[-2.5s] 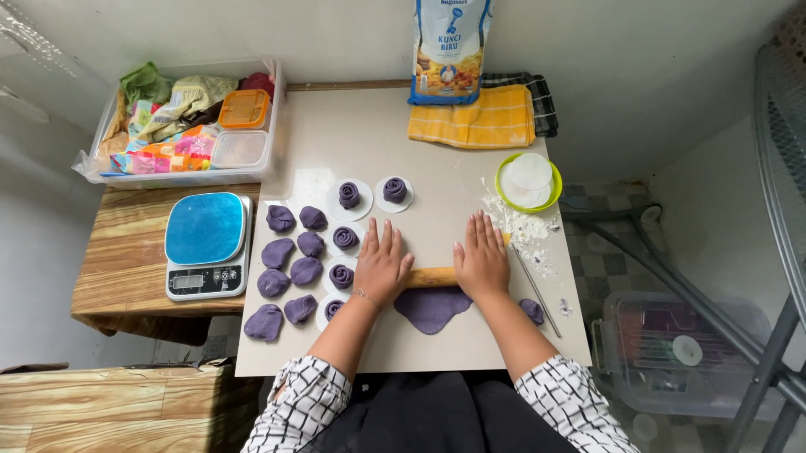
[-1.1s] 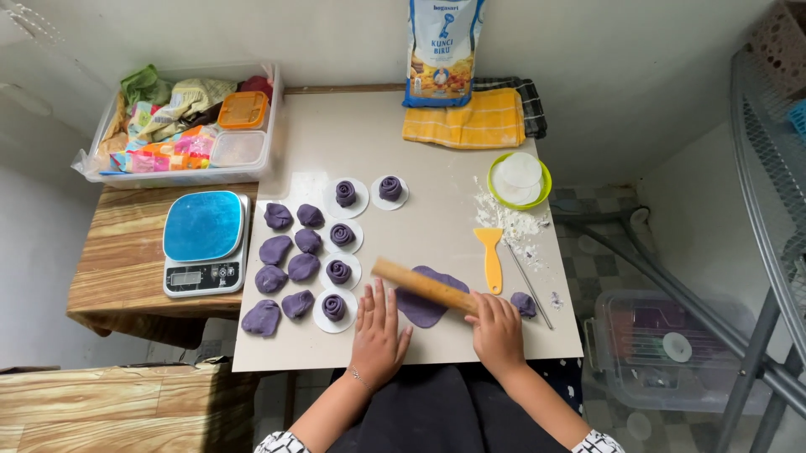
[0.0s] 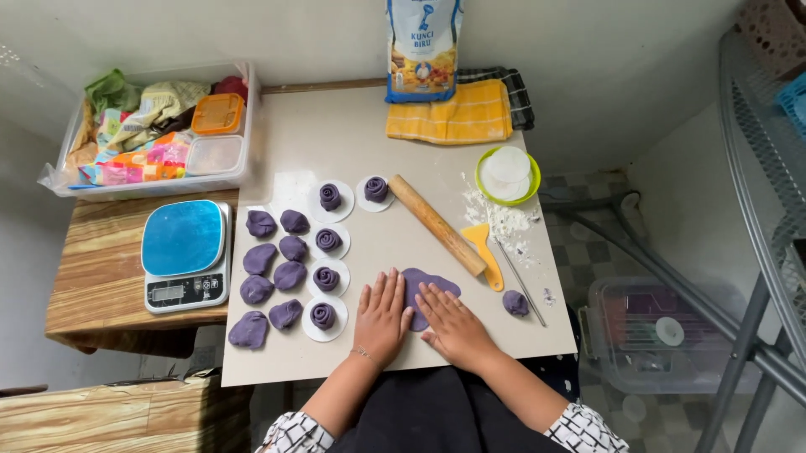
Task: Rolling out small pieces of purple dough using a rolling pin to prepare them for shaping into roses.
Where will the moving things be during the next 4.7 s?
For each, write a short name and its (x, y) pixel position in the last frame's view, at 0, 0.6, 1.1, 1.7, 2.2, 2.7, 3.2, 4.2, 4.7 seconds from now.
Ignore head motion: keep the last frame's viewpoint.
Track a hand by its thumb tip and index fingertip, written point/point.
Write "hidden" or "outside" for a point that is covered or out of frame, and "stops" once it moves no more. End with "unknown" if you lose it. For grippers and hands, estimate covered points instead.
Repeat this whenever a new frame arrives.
wooden rolling pin: (437, 225) (437, 225) (437, 225) (437, 225) (437, 225) (437, 225) (437, 225) (438, 227) (435, 242)
left hand: (411, 309)/(402, 278) (396, 329)/(383, 300) (390, 329)/(378, 303) stops
right hand: (419, 337)/(415, 299) (493, 254)/(510, 227) (395, 325)/(403, 280) (380, 333)/(372, 298) (386, 333)/(389, 288) (389, 328)/(395, 280) (428, 326)/(438, 283) (448, 274)/(465, 251) (467, 272)/(469, 251)

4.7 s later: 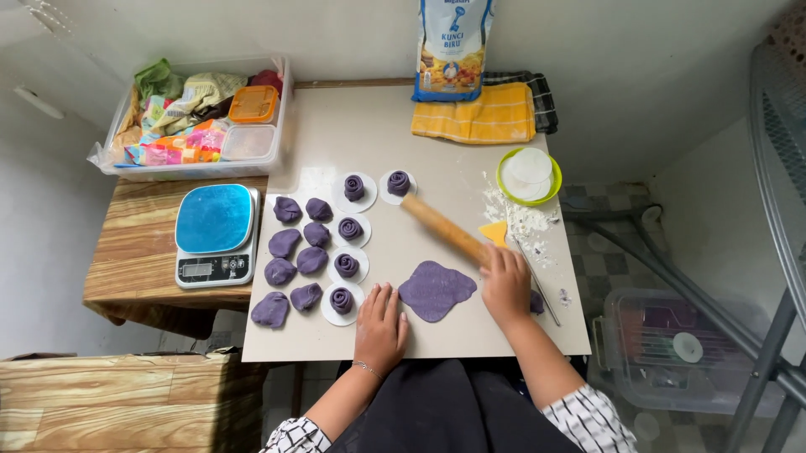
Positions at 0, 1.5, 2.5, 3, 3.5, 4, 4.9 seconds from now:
wooden rolling pin: (455, 235) (444, 299) (445, 287) (445, 294) (448, 271) (446, 282) (448, 271)
left hand: (402, 315)/(396, 291) (422, 297)/(406, 264) (427, 266)/(412, 241) (424, 283)/(408, 254) (432, 234)/(414, 213) (427, 257)/(413, 233) (433, 234)/(416, 212)
right hand: (484, 267)/(488, 246) (467, 303)/(484, 273) (472, 281)/(489, 252) (468, 294)/(487, 266) (478, 247)/(496, 218) (474, 271)/(491, 244) (481, 251)/(499, 225)

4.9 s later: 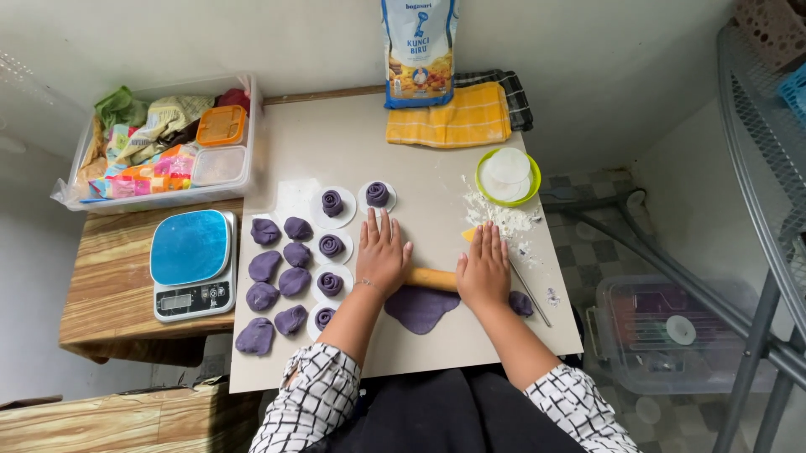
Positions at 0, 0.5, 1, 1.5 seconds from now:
left hand: (413, 243)/(395, 222) (409, 269)/(395, 246) (407, 262)/(392, 237) (409, 239)/(392, 211)
right hand: (464, 256)/(480, 228) (457, 283)/(471, 253) (458, 274)/(472, 248) (459, 252)/(474, 220)

